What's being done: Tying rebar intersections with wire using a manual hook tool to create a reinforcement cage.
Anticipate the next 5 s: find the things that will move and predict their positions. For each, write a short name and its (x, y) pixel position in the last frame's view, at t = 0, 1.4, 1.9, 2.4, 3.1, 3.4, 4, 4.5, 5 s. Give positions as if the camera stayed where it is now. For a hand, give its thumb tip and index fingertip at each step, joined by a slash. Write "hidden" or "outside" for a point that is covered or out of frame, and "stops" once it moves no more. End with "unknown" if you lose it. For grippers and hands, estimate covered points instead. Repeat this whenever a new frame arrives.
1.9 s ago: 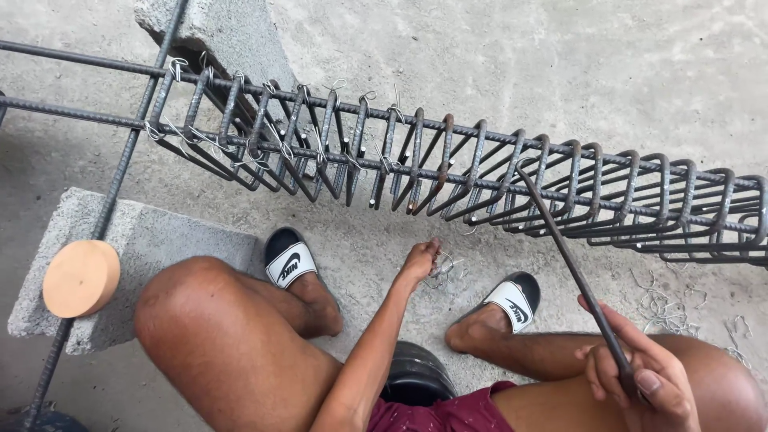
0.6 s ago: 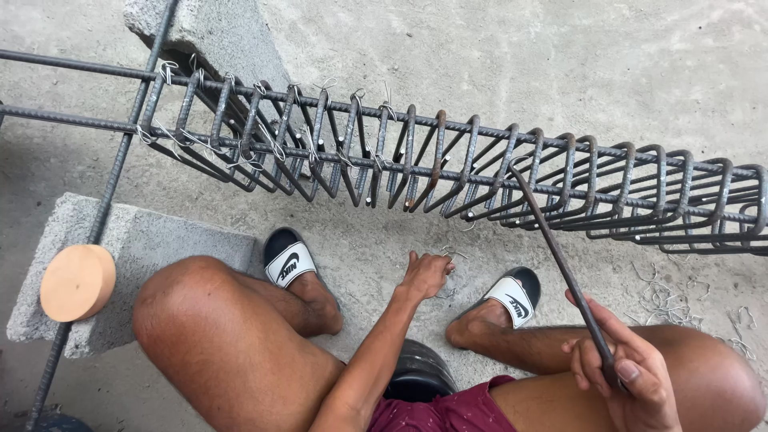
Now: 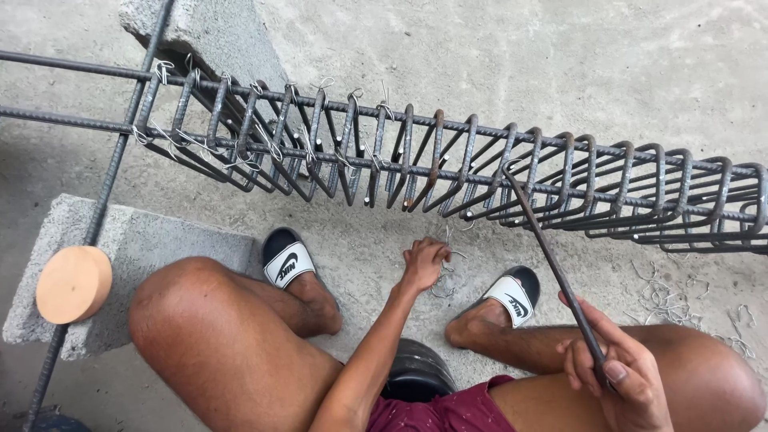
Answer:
metal T-handle hook tool: (564, 286) (557, 284) (558, 283) (598, 194) (535, 148) (535, 151) (529, 154) (542, 146) (542, 146)
piece of silver tie wire: hidden (454, 248) (449, 251) (450, 261) (461, 262) (475, 264) (495, 234) (493, 195) (540, 192)
left hand: (447, 247)/(448, 265) (458, 247)/(454, 253) (448, 257)/(444, 256) (454, 269)/(446, 264) (465, 279)/(453, 285) (475, 273)/(463, 281) (491, 245)/(485, 270) (461, 204)/(470, 249) (515, 169)/(489, 232)
right hand: (609, 364)/(569, 298) (603, 360)/(566, 298) (604, 362)/(566, 298) (581, 271)/(621, 221) (492, 217)/(544, 169) (493, 221)/(543, 168) (526, 203)/(559, 166) (524, 208)/(488, 226) (562, 185)/(521, 236)

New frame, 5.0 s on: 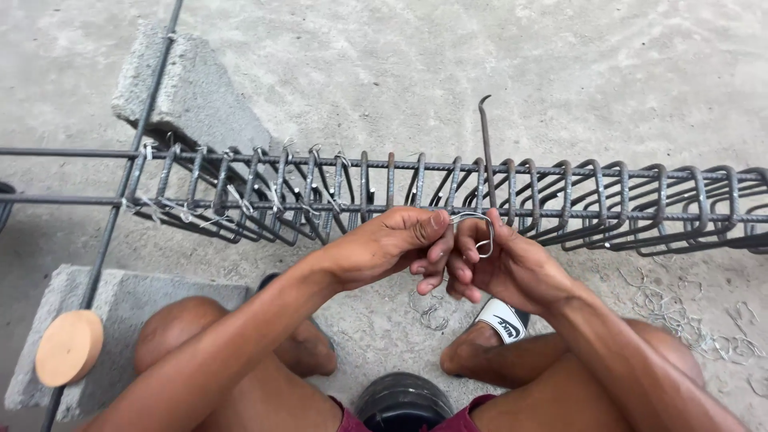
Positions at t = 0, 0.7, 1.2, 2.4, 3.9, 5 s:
piece of silver tie wire: (476, 218) (481, 191) (467, 209) (457, 232) (450, 240) (434, 250)
left hand: (443, 205)/(433, 261) (448, 191)/(448, 230) (438, 201)/(433, 244) (443, 220)/(408, 255) (435, 234)/(404, 264) (425, 240)/(396, 269)
right hand: (501, 207)/(474, 258) (514, 181)/(501, 238) (503, 194)/(514, 250) (477, 224)/(481, 283) (465, 240)/(500, 275) (439, 247)/(456, 292)

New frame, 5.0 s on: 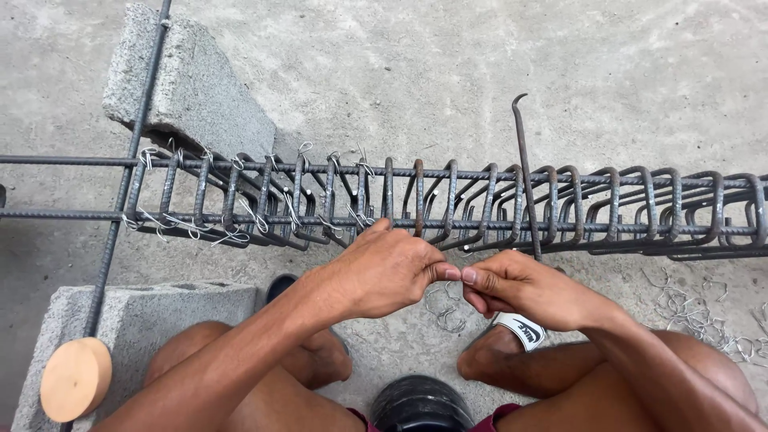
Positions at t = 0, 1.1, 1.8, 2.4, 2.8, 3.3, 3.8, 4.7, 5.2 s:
piece of silver tie wire: (461, 275) (478, 266) (471, 271) (474, 259) (464, 197) (513, 140) (472, 240) (408, 177) (403, 183)
left hand: (452, 266)/(419, 294) (459, 261)/(423, 291) (427, 263)/(445, 278) (455, 251)/(438, 276) (446, 200)/(437, 238) (491, 194)/(472, 187) (342, 116)/(334, 125) (382, 131)/(392, 136) (379, 157)/(389, 163)
right hand: (465, 270)/(483, 319) (503, 269)/(532, 310) (487, 276)/(523, 315) (486, 262)/(517, 298) (528, 196)/(513, 170) (497, 166)/(483, 178) (467, 238)/(474, 260) (422, 187)/(442, 212) (413, 188)/(425, 219)

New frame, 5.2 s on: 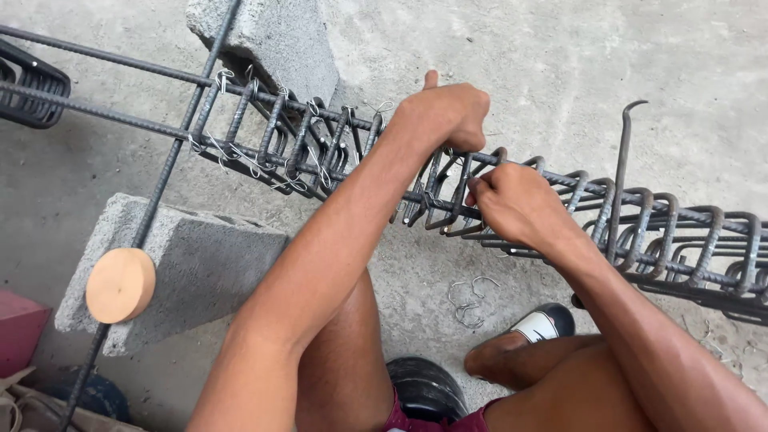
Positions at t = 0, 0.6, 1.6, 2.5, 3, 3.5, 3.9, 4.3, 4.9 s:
piece of silver tie wire: (466, 172) (466, 172) (470, 169) (461, 152) (464, 146) (458, 151) (458, 144) (470, 141) (465, 133)
left hand: (446, 139)/(455, 147) (443, 151)/(445, 154) (437, 138)/(441, 143) (450, 121)/(461, 132) (445, 117)/(460, 121) (444, 111)/(459, 120) (444, 111)/(459, 118) (458, 115)/(467, 126) (471, 134)/(455, 144)
right hand: (477, 179)/(479, 214) (465, 192)/(483, 224) (505, 180)/(522, 222) (475, 191)/(504, 212) (480, 185)/(503, 197) (484, 190)/(499, 182) (496, 186)/(494, 178) (490, 152)/(494, 151) (495, 144)/(491, 141)

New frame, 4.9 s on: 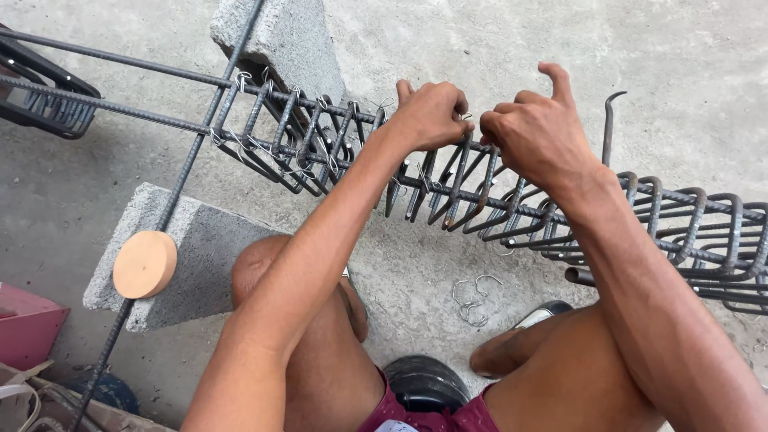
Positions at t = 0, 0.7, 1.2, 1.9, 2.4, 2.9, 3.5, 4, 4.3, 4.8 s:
metal T-handle hook tool: (604, 182) (604, 182) (604, 182) (604, 182) (598, 185) (605, 192) (559, 238) (529, 193) (524, 192) (502, 211)
piece of silver tie wire: (469, 124) (473, 123) (477, 122) (480, 116) (478, 124) (478, 124) (487, 126) (475, 134) stops
left hand: (475, 126)/(460, 134) (501, 154)/(459, 134) (490, 145)/(459, 133) (490, 127)/(453, 132) (490, 115)/(449, 129) (490, 106)/(451, 125) (498, 115)/(469, 114) (492, 126)/(470, 121) (492, 126)/(469, 121) (496, 127)/(482, 115)
right hand: (498, 133)/(494, 131) (494, 137)/(498, 132) (495, 129)/(500, 126) (571, 153)/(577, 153) (581, 232)/(608, 246) (610, 233)/(608, 239) (614, 285)/(605, 273) (591, 235)/(576, 246) (586, 242)/(581, 245) (540, 270)/(549, 249)

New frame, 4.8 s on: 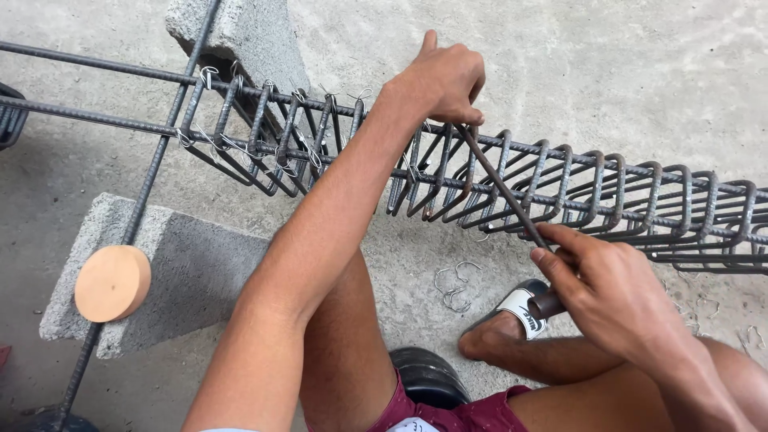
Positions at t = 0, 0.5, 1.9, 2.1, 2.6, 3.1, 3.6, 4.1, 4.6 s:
metal T-handle hook tool: (508, 198) (500, 196) (499, 213) (504, 213) (537, 242) (565, 267) (541, 244) (513, 218) (489, 223)
piece of silver tie wire: (458, 126) (457, 126) (457, 117) (456, 119) (442, 104) (428, 87) (447, 103) (466, 120) (447, 134)
left hand: (476, 120)/(464, 108) (472, 113)/(465, 114) (465, 104)/(457, 105) (461, 104)/(455, 109) (417, 116)/(423, 117) (450, 125)/(458, 129) (447, 100)/(458, 104) (479, 112)/(470, 114) (451, 118)/(431, 133)
right hand: (540, 253)/(543, 233) (533, 253)/(531, 237) (535, 269)/(503, 255) (545, 269)/(512, 251) (500, 94)/(498, 106) (426, 50)/(462, 64) (446, 52)/(483, 58) (595, 272)/(516, 247) (521, 316)/(503, 264)

